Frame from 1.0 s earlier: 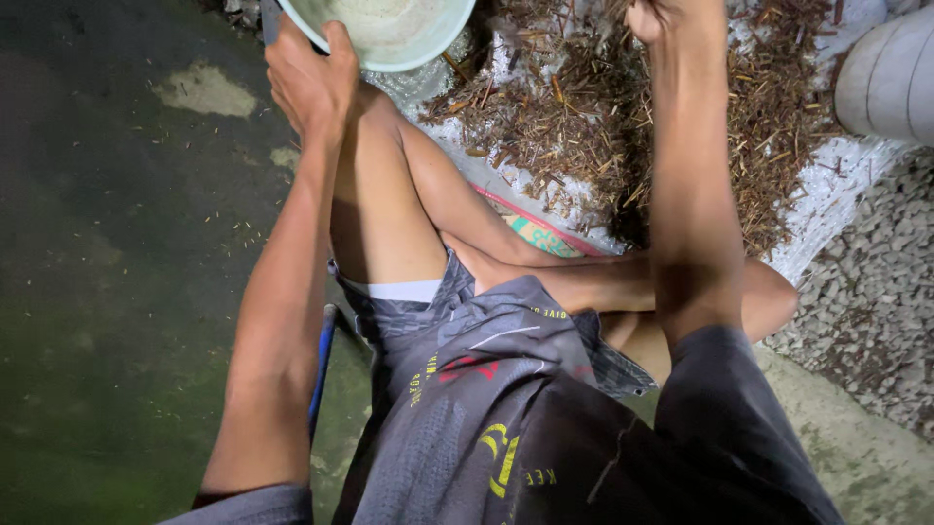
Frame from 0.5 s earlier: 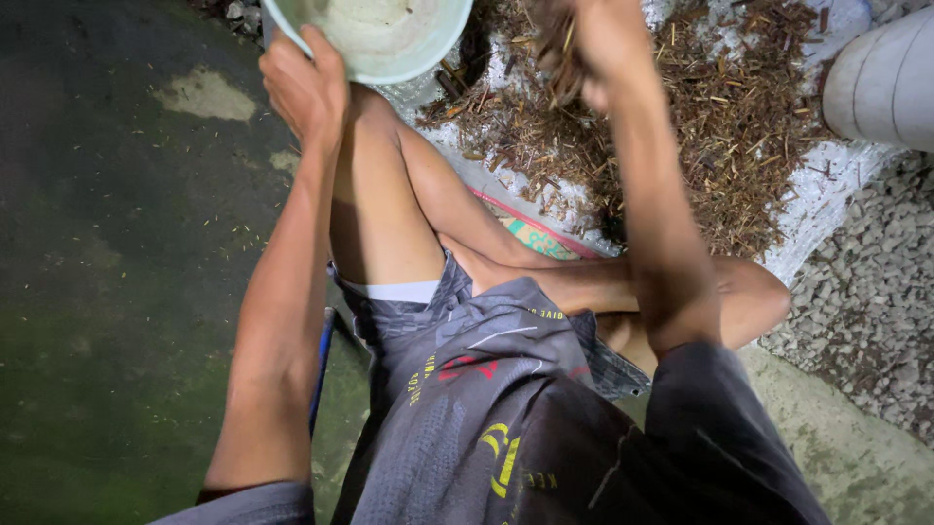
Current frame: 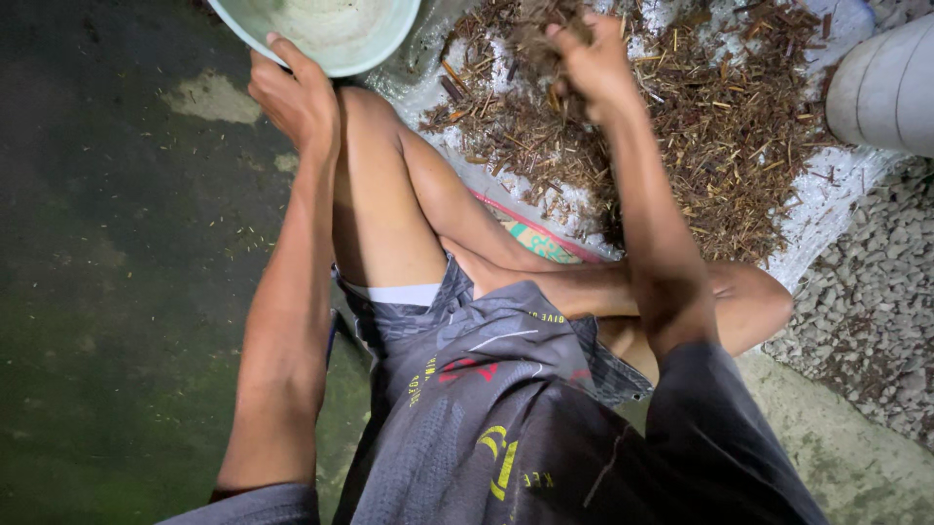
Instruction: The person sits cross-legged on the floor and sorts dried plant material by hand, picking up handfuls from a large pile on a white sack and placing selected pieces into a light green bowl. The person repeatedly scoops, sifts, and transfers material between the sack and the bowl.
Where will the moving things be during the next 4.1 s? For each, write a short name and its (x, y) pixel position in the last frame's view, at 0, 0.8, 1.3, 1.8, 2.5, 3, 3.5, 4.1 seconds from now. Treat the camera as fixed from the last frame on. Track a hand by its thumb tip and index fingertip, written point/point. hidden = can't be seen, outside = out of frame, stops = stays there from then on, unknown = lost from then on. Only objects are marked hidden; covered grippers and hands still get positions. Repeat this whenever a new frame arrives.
light green plastic bowl: (318, 19) (316, 20) (315, 31) (312, 29) (314, 15) (309, 13) outside hidden
handful of dried plant material: (546, 47) (618, 86) (662, 111) (650, 105) hidden hidden hidden hidden
left hand: (274, 35)/(283, 42) (280, 37)/(283, 38) (280, 36)/(282, 36) (281, 37)/(283, 35) (283, 36)/(286, 43) (284, 37)/(285, 42) (281, 40)/(280, 32) (307, 48)/(295, 71)
right hand: (554, 33)/(558, 36) (645, 60)/(638, 55) (652, 94)/(659, 83) (653, 80)/(657, 77) (553, 44)/(561, 35) unknown

